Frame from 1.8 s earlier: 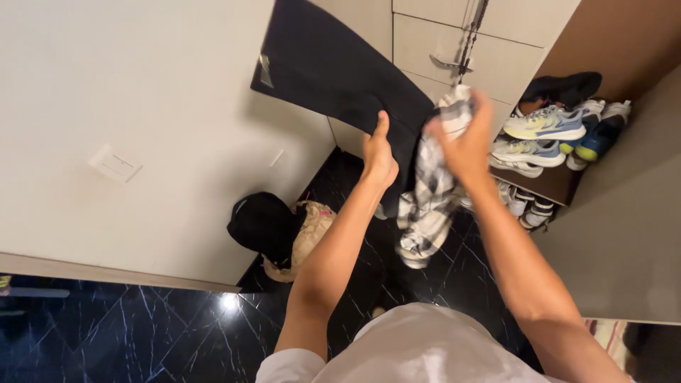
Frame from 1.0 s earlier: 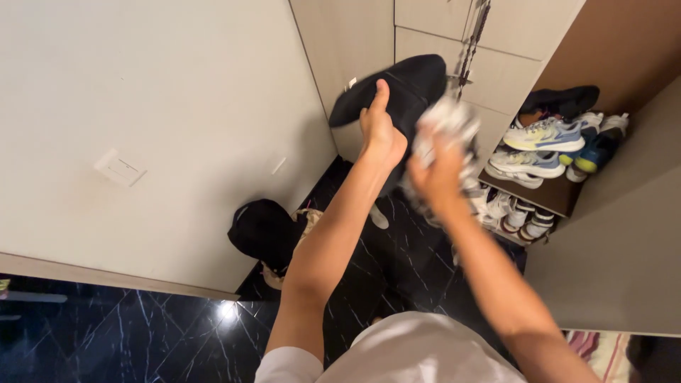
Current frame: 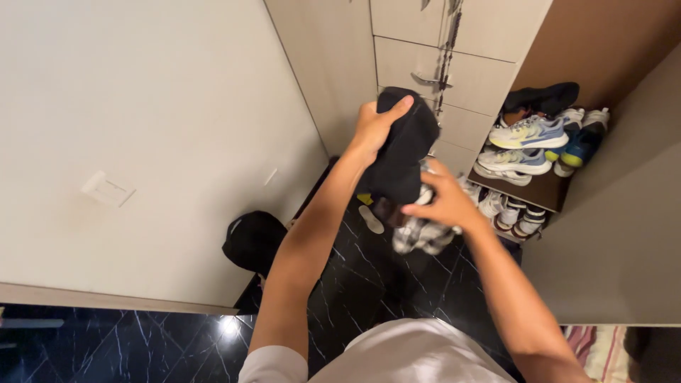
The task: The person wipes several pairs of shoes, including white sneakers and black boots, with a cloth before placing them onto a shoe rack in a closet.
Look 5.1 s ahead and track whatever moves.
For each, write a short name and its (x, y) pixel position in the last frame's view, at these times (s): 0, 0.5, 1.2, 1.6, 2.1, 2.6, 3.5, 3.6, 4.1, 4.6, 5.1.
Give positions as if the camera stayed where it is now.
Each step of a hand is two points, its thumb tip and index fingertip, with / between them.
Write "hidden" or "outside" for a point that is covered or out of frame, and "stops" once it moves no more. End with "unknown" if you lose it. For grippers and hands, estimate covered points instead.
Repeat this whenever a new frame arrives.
tall black heeled boot: (404, 144) (445, 145) (498, 130) (407, 107) (382, 91) (375, 112) (367, 92) (369, 93) (373, 115) (363, 139) (359, 151)
black and white plaid cloth: (426, 223) (439, 237) (420, 161) (401, 204) (411, 156) (425, 183) (425, 166) (424, 170) (432, 109) (399, 177) (409, 196)
left hand: (414, 97)/(402, 113) (437, 186)/(432, 131) (396, 132)/(397, 121) (352, 113)/(351, 110) (339, 113)/(353, 105) (355, 100)/(348, 109) (360, 100)/(351, 112) (349, 96)/(342, 108) (362, 97)/(347, 105) (350, 128)/(343, 112) (324, 148)/(327, 128)
right hand: (398, 215)/(401, 176) (432, 151)/(440, 165) (419, 118)/(450, 85) (397, 197)/(396, 176) (378, 153)/(384, 119) (415, 145)/(415, 115) (384, 149)/(376, 126) (399, 166)/(392, 143) (426, 111)/(425, 82) (399, 153)/(398, 133) (408, 134)/(403, 158)

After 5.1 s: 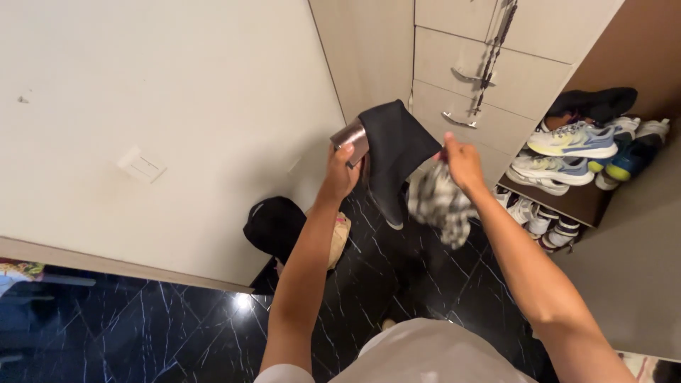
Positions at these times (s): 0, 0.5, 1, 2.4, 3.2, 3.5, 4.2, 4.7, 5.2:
tall black heeled boot: (392, 149) (442, 119) (456, 127) (494, 174) (495, 166) (484, 157) (495, 145) (505, 178) (538, 197)
black and white plaid cloth: (439, 200) (431, 246) stops
left hand: (357, 143)/(361, 122) (389, 176)/(391, 136) (440, 106)/(424, 89) (500, 121)/(496, 108) (512, 137)/(491, 103) (497, 104)/(468, 93) (486, 135)/(471, 79) (487, 210)/(500, 151) (527, 202)/(540, 170)
right hand: (445, 134)/(436, 159) (465, 99)/(474, 88) (480, 123)/(486, 107) (529, 135)/(552, 122) (563, 142)/(549, 92) (456, 198)/(471, 174) (479, 174)/(487, 170) (493, 187)/(503, 187) (535, 220)/(592, 163)

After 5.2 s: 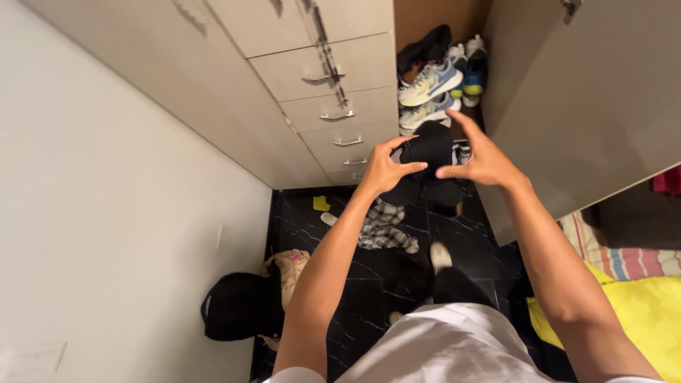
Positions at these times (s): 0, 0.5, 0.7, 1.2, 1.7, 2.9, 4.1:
tall black heeled boot: (428, 165) (464, 82) (479, 35) (461, 1) outside (454, 6) hidden
left hand: (425, 168)/(418, 136) (461, 85)/(439, 75) (452, 64)/(432, 52) (457, 40)/(441, 32) (471, 37)/(463, 12) (412, 177)/(404, 171) (409, 339)/(403, 343)
right hand: (439, 180)/(449, 112) (467, 86)/(471, 78) (488, 50)/(493, 53) (479, 14)/(490, 30) (479, 20)/(482, 40) (465, 179)/(465, 178) (460, 313)/(462, 307)

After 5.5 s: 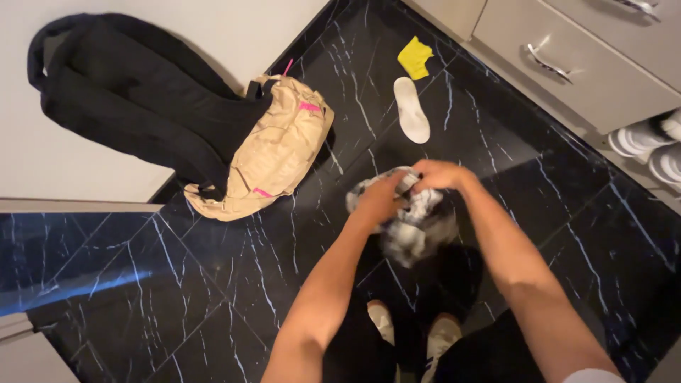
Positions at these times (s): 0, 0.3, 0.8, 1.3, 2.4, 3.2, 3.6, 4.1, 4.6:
black and white plaid cloth: (404, 213) (369, 200) (380, 198) (398, 194) (628, 276) (657, 233) (636, 221) (635, 218) (651, 220)
white shoe insole: (411, 110) (414, 105) (429, 109) (445, 121) outside outside outside outside outside
left hand: (404, 202)/(406, 174) (380, 195)/(380, 182) (380, 195)/(381, 176) (411, 182)/(408, 162) outside outside outside outside outside
right hand: (407, 195)/(406, 183) (419, 144)/(423, 137) (423, 139)/(424, 135) (477, 130)/(473, 134) outside outside outside outside outside

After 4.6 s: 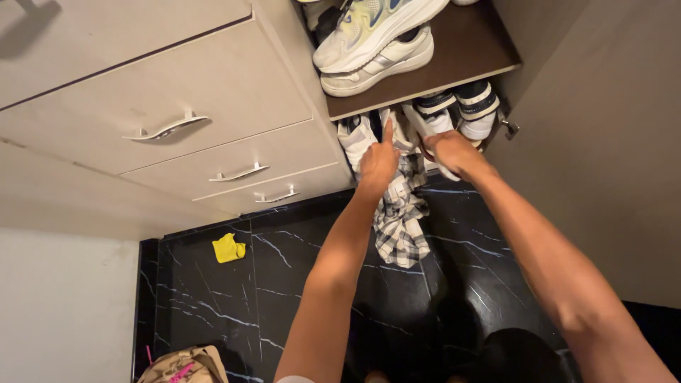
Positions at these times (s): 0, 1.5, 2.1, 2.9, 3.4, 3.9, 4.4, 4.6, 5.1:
black and white plaid cloth: (400, 216) (392, 223) (391, 218) (387, 218) (353, 215) (221, 292) (163, 362) (159, 371) (116, 372)
white shoe insole: (428, 140) (408, 120) (405, 111) hidden hidden hidden hidden hidden hidden
small yellow cloth: (228, 248) (228, 248) (228, 248) (228, 248) (228, 248) (228, 248) (228, 248) (228, 248) (227, 269)
left hand: (399, 152)/(389, 122) (405, 161)/(401, 142) (392, 149)/(397, 150) (386, 149)/(393, 140) (329, 152)/(331, 143) (205, 291)/(193, 292) (145, 367)/(146, 377) outside (93, 373)/(90, 382)
right hand: (424, 139)/(429, 148) (409, 141)/(404, 134) (407, 138)/(397, 138) (400, 136)/(391, 131) (347, 210)/(344, 185) (199, 275)/(193, 255) (219, 282)/(217, 273) (227, 292)/(218, 280) (210, 278)/(199, 268)

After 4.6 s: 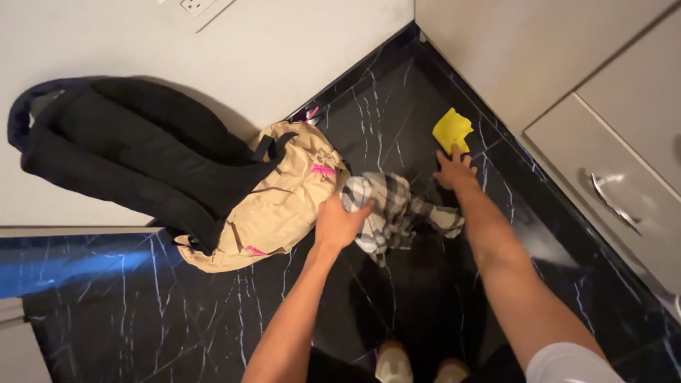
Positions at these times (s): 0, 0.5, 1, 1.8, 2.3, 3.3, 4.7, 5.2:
black and white plaid cloth: (389, 211) (412, 210) hidden hidden hidden hidden hidden hidden
small yellow cloth: (452, 131) (461, 161) hidden hidden hidden hidden hidden hidden
left hand: (374, 206)/(353, 199) (410, 194)/(377, 175) unknown
right hand: (434, 174)/(438, 152) (469, 170)/(473, 148) unknown

